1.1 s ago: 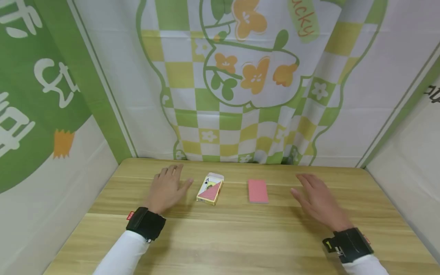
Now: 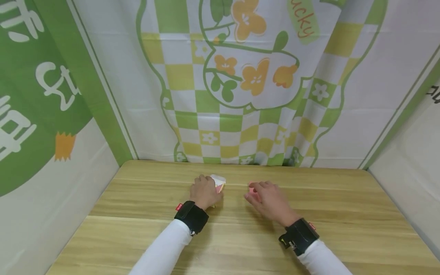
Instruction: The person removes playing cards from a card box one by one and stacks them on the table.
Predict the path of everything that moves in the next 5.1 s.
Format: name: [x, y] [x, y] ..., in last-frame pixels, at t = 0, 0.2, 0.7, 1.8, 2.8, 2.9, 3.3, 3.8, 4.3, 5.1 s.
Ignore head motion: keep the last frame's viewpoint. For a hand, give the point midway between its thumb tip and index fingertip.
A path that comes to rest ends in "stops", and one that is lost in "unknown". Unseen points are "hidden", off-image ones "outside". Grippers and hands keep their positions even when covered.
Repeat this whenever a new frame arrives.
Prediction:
playing card box: [217, 185] [223, 185] [233, 189] stops
left hand: [210, 188] [216, 188] [226, 192] [229, 188] stops

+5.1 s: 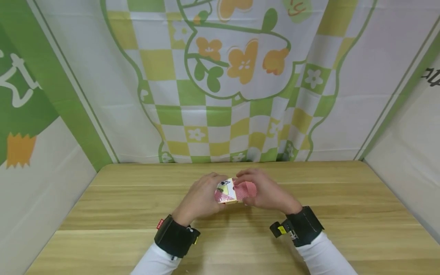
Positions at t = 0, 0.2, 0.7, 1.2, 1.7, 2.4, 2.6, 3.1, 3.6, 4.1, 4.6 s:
playing card box: [225, 191] [225, 191] [225, 192] [225, 192] [225, 192] [215, 188] [214, 187] stops
red-backed playing card: [244, 190] [244, 190] [246, 191] [247, 191] [246, 191] [255, 180] [254, 178] [254, 178] [253, 180] stops
left hand: [221, 190] [221, 191] [222, 191] [223, 192] [222, 192] [206, 187] [205, 187] stops
right hand: [233, 191] [233, 191] [234, 193] [236, 194] [234, 195] [249, 180] [248, 177] [247, 178] [247, 180] stops

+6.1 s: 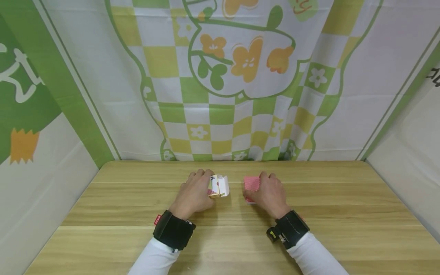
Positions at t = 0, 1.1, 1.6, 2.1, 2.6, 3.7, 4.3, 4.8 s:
playing card box: [215, 185] [216, 186] [216, 186] [216, 187] [216, 187] [220, 189] [223, 190] [219, 188]
left hand: [206, 187] [207, 188] [206, 188] [206, 188] [207, 188] [213, 189] stops
right hand: [247, 187] [246, 188] [247, 188] [246, 188] [246, 187] [223, 190] [224, 193] [228, 190]

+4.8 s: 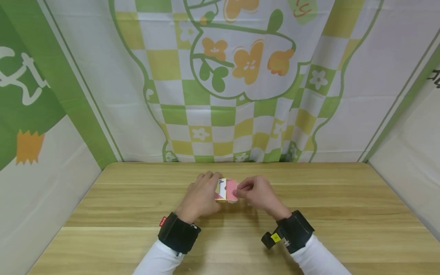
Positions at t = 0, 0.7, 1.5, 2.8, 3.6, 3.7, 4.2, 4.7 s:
red-backed playing card: [232, 190] [235, 190] [235, 194] [238, 193] [249, 187] [250, 184] [253, 180] [253, 181]
right hand: [229, 191] [235, 187] [226, 196] [231, 196] [242, 191] [245, 188] [248, 184] [245, 184]

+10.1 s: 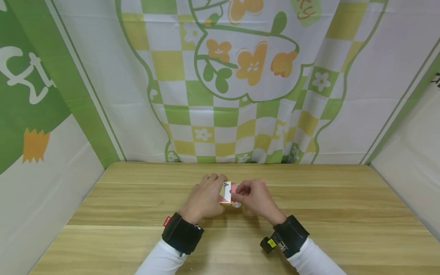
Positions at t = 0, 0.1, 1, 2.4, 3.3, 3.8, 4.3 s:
red-backed playing card: [234, 190] [234, 190] [237, 191] [239, 194] [243, 194] [252, 186] [255, 183]
right hand: [227, 195] [227, 195] [236, 193] [230, 198] [238, 196] [246, 189] [250, 186]

